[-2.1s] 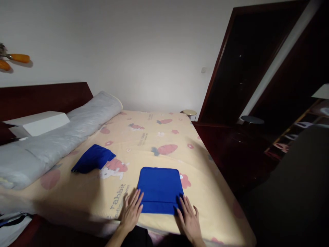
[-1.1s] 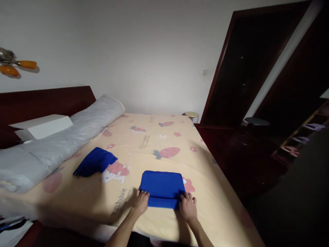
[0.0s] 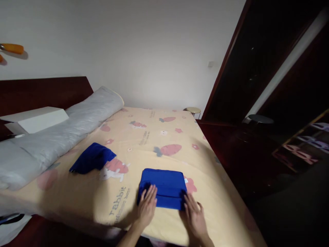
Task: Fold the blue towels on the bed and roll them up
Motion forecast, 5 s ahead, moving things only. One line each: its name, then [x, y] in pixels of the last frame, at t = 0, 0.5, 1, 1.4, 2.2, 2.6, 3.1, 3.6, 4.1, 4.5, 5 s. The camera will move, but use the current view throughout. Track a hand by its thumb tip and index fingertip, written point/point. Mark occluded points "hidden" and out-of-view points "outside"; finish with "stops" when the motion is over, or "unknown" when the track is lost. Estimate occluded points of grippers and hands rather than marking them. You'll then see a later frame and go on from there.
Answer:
blue towel: [163, 189] [163, 189] [163, 198] [163, 199] [164, 197] [164, 200] [163, 199] stops
left hand: [153, 200]/[157, 189] [142, 206]/[153, 193] [146, 217]/[155, 202] [143, 202]/[146, 191] [158, 195]/[162, 184] [147, 192]/[149, 181] [152, 218]/[155, 202] [139, 217]/[152, 205] [139, 206]/[144, 197] [154, 207]/[158, 196] [161, 210]/[165, 199]
right hand: [186, 208]/[182, 196] [181, 209]/[177, 199] [178, 220]/[172, 210] [178, 205]/[179, 196] [165, 196]/[163, 187] [183, 198]/[183, 188] [180, 221]/[179, 206] [182, 226]/[177, 211] [185, 212]/[180, 204] [167, 210]/[166, 198] [169, 209]/[165, 200]

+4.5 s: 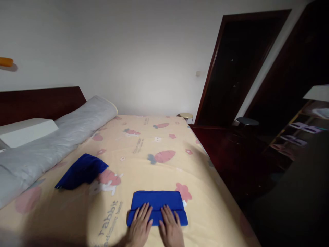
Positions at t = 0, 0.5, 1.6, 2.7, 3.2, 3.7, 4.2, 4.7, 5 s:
blue towel: [157, 207] [157, 207] [157, 207] [156, 210] [156, 206] [156, 208] [157, 204] [160, 211] [169, 222]
left hand: [147, 220]/[151, 207] [155, 222]/[159, 209] [144, 223]/[150, 210] [134, 209]/[136, 205] [149, 209]/[151, 197] [151, 218]/[155, 204] [139, 212]/[146, 197] [145, 222]/[147, 210] [161, 236]/[162, 221]
right hand: [162, 222]/[161, 208] [163, 221]/[159, 210] [178, 222]/[174, 210] [180, 210]/[176, 204] [163, 210]/[162, 199] [161, 220]/[156, 205] [172, 212]/[166, 198] [174, 200]/[169, 190] [167, 220]/[167, 210]

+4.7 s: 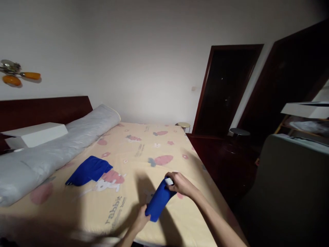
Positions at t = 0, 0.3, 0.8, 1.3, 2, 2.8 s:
blue towel: [160, 200] [167, 208] [169, 210] [183, 208] [205, 170] [215, 201]
left hand: [146, 214]/[148, 204] [160, 226]/[161, 215] [162, 228]/[164, 218] [166, 234]/[167, 222] [162, 232]/[168, 222] [161, 221]/[162, 215]
right hand: [171, 187]/[168, 180] [165, 196]/[165, 191] [168, 193]/[168, 188] [185, 192]/[183, 185] [209, 157]/[209, 153] [231, 235]/[221, 221]

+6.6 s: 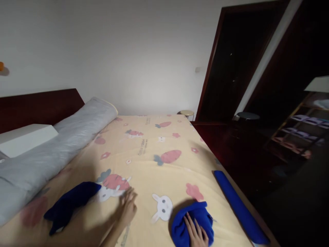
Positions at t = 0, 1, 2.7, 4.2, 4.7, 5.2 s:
blue towel: [191, 224] outside [187, 225] [159, 173] [162, 201] [162, 211]
left hand: [132, 206]/[137, 197] outside/[177, 236] [126, 217]/[123, 215] unknown
right hand: [187, 236]/[182, 218] outside outside/[265, 241] [229, 189]/[226, 188] [233, 235]/[234, 242] [233, 236]/[232, 237]

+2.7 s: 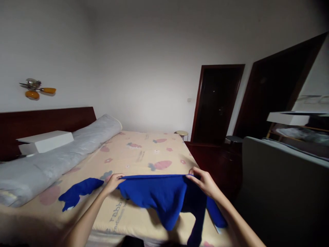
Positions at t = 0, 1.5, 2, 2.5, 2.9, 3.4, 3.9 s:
blue towel: [164, 196] [152, 173] [153, 203] [152, 210] stops
right hand: [186, 175]/[190, 177] [195, 177]/[195, 178] [201, 217]/[202, 223] [201, 218]/[201, 221] [180, 188]/[183, 183] [185, 190]/[189, 185] [163, 189]/[164, 182]

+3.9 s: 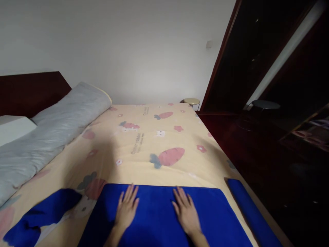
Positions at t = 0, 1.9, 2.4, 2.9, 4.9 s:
left hand: [135, 200]/[137, 188] [111, 241]/[110, 223] outside/[103, 233] outside/[108, 231] [159, 204]/[159, 190]
right hand: [175, 204]/[175, 190] outside/[214, 235] unknown

